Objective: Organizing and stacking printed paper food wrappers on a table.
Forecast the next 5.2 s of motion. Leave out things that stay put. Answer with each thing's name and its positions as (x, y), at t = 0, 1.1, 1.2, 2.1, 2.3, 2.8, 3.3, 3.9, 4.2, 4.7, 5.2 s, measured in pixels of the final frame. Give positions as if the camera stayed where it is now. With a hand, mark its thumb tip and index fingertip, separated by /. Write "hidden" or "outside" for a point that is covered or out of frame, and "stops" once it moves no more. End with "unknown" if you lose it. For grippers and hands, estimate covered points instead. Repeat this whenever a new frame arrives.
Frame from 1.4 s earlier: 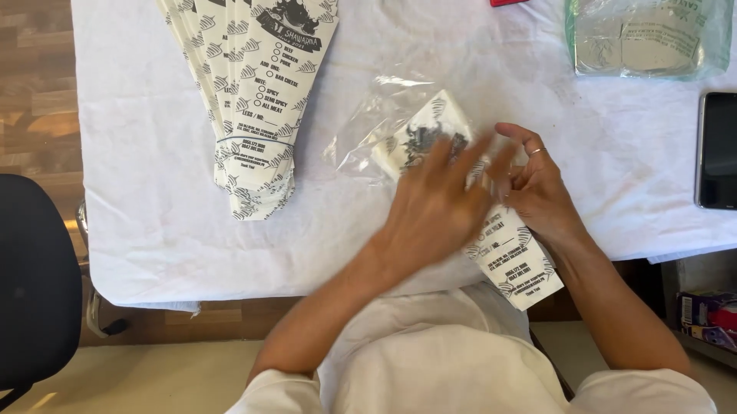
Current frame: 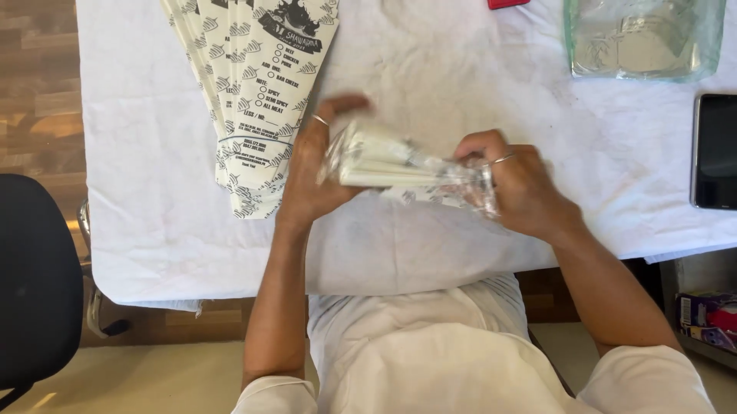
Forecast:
stack of printed shawarma wrappers: (409, 170) (439, 190) (441, 193) (431, 185) (414, 181) (454, 200) (449, 206) (452, 207) (445, 205) (474, 194) (661, 11)
clear plastic bag: (409, 167) (461, 178) (457, 184) (437, 175) (417, 176) (479, 182) (461, 176) (467, 176) (457, 173) (492, 161) (678, 11)
left hand: (397, 178)/(352, 102) (388, 202)/(369, 191) (391, 203)/(371, 182) (538, 190)/(540, 192) (554, 212)/(553, 219) (399, 204)/(396, 177) (373, 145)/(368, 145) (379, 141)/(374, 147) (381, 138)/(373, 145) (397, 121)/(390, 129) (393, 81)/(382, 80)
right hand: (448, 189)/(461, 150) (530, 217)/(548, 143) (542, 176)/(549, 172) (514, 257)/(575, 131) (517, 216)/(561, 163) (559, 155)/(558, 171) (528, 138)/(525, 160) (544, 151)/(542, 183) (508, 202)/(518, 166) (537, 169)/(565, 170) (697, 15)/(734, 29)

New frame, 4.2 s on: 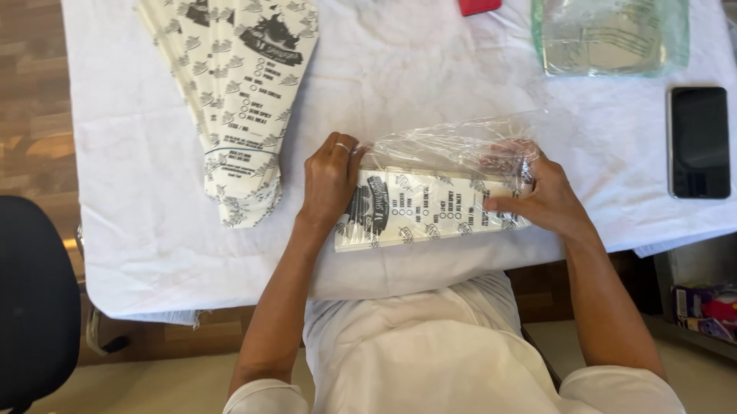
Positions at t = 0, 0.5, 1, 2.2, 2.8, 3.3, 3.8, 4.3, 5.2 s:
stack of printed shawarma wrappers: (428, 207) (458, 192) (630, 9) (586, 13) (565, 17) (573, 2) (464, 17) stops
clear plastic bag: (438, 175) (473, 158) (646, 7) (594, 11) (572, 17) (581, 2) (444, 23) stops
bundle of printed paper wrappers: (256, 106) (256, 106) (256, 106) (256, 106) (256, 106) (256, 106) (249, 100) (242, 107) (220, 110)
wrapper bundle with green band: (193, 75) (193, 75) (193, 75) (193, 75) (193, 75) (193, 75) (194, 91) (193, 105) (174, 115)
dark blue rubber band: (242, 149) (242, 149) (242, 149) (242, 149) (242, 149) (242, 149) (242, 149) (237, 153) (199, 178)
left hand: (365, 145)/(357, 152) (376, 127)/(370, 135) (363, 89)/(353, 89) (303, 142)/(303, 147) (308, 156)/(307, 162) (229, 152)/(216, 163) (218, 99)/(171, 108) (215, 113)/(216, 117) (235, 175)/(172, 134)
right hand: (490, 202)/(499, 167) (517, 169)/(543, 168) (661, 17)/(694, 29) outside (569, 16)/outside outside outside (254, 111)/(250, 109) (217, 154)/(209, 135)

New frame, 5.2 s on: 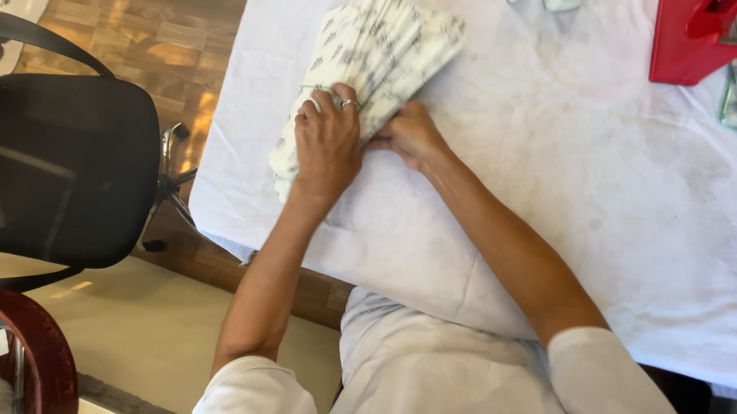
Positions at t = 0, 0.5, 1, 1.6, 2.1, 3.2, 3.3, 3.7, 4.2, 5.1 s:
bundle of printed paper wrappers: (386, 86) (376, 112) (376, 112) (358, 93) (380, 102) (479, 120) (490, 123) (519, 128) (582, 133) (585, 167)
wrapper bundle with green band: (340, 75) (334, 83) (318, 86) (302, 78) (300, 86) (303, 94) stops
dark blue rubber band: (354, 145) (333, 152) (333, 152) (315, 143) (358, 145) (444, 206) (454, 208) (480, 218) (502, 236) (360, 183)
left hand: (363, 148)/(335, 93) (334, 133)/(286, 77) (298, 152)/(262, 71) (301, 138)/(261, 75) (302, 145)/(257, 80) (426, 221)/(416, 220) (406, 212)/(408, 232) (463, 232)/(463, 212) (446, 245)/(438, 246) (503, 200)/(486, 135)
right hand: (362, 125)/(359, 105) (405, 128)/(404, 121) (392, 136)/(393, 137) (320, 112)/(365, 90) (375, 108)/(413, 77) (494, 110)/(534, 63) (507, 111)/(545, 70) (542, 124)/(574, 86) (599, 124)/(657, 94) (575, 203)/(643, 132)

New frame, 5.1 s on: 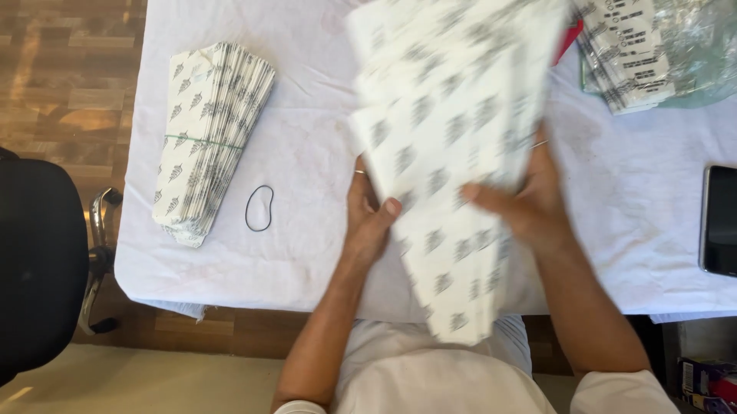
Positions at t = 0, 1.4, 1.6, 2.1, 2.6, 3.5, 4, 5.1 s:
bundle of printed paper wrappers: (455, 155) (461, 223) (464, 218) (313, 126) (327, 133) (344, 144) (342, 144) (367, 150)
left hand: (400, 199)/(381, 142) (413, 225)/(382, 159) (403, 211)/(381, 223) (299, 161)/(262, 155) (364, 188)/(343, 156) (349, 159)/(285, 97) (341, 152)/(294, 98) (388, 155)/(364, 144)
right hand: (459, 188)/(497, 116) (465, 242)/(459, 192) (510, 229)/(481, 200) (471, 214)/(474, 181) (463, 219)/(465, 187) (465, 219)/(467, 187) (466, 218)/(469, 188) (399, 221)/(408, 149)

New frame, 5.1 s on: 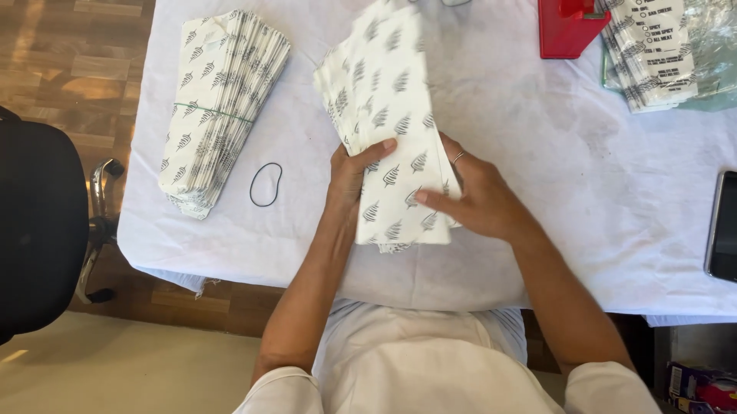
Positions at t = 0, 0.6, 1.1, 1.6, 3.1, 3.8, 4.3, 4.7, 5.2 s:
bundle of printed paper wrappers: (389, 129) (395, 59) (397, 70) (399, 79) stops
single printed paper wrapper: hidden hidden hidden (458, 156) (451, 202) (456, 188) (427, 198) (441, 182) (441, 182)
single printed paper wrapper: hidden hidden hidden (459, 157) (449, 222) (444, 235) (591, 217) (454, 206) (444, 223)
left hand: (409, 136)/(383, 125) (425, 106)/(411, 94) (396, 128)/(384, 65) (402, 166)/(410, 175) (417, 218)/(423, 217) (423, 213)/(418, 199) (441, 227)/(430, 216) (368, 184)/(378, 171) (409, 210)/(391, 206)
right hand: (413, 206)/(427, 134) (457, 76)/(500, 12) (470, 84)/(497, 32) (512, 153)/(521, 130) (565, 185)/(529, 186) (506, 215)/(519, 203) (666, 206)/(663, 190) (550, 194)/(558, 180) (533, 200)/(555, 175)

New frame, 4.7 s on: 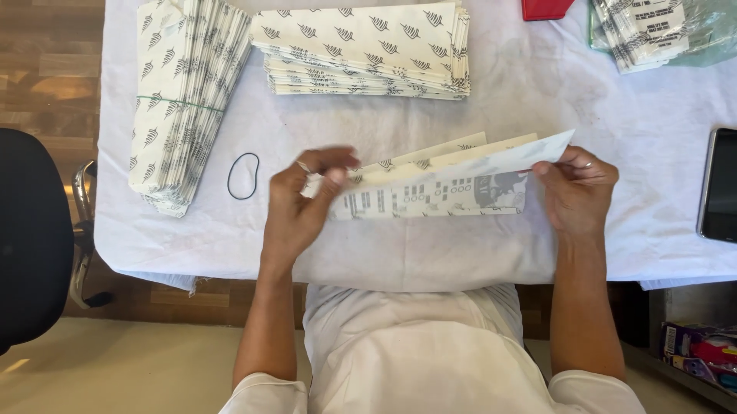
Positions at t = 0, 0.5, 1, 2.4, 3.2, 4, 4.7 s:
single printed paper wrapper: (438, 186) (426, 205) (421, 208) (402, 196) (410, 210) stops
single printed paper wrapper: hidden hidden hidden (358, 46) (421, 177) (419, 199) (358, 130)
single printed paper wrapper: hidden hidden hidden (358, 46) (425, 179) (423, 204) (452, 173)
left hand: (340, 170)/(352, 155) (391, 193)/(371, 191) (395, 208)/(372, 198) (331, 75)/(342, 64) (387, 194)/(379, 191) (398, 206)/(383, 200) (305, 158)/(291, 161)
right hand: (536, 166)/(544, 151) (518, 174)/(539, 146) (478, 201)/(491, 176) (451, 212)/(464, 204) (481, 175)/(488, 159) (487, 182)/(517, 166) (551, 172)/(574, 169)

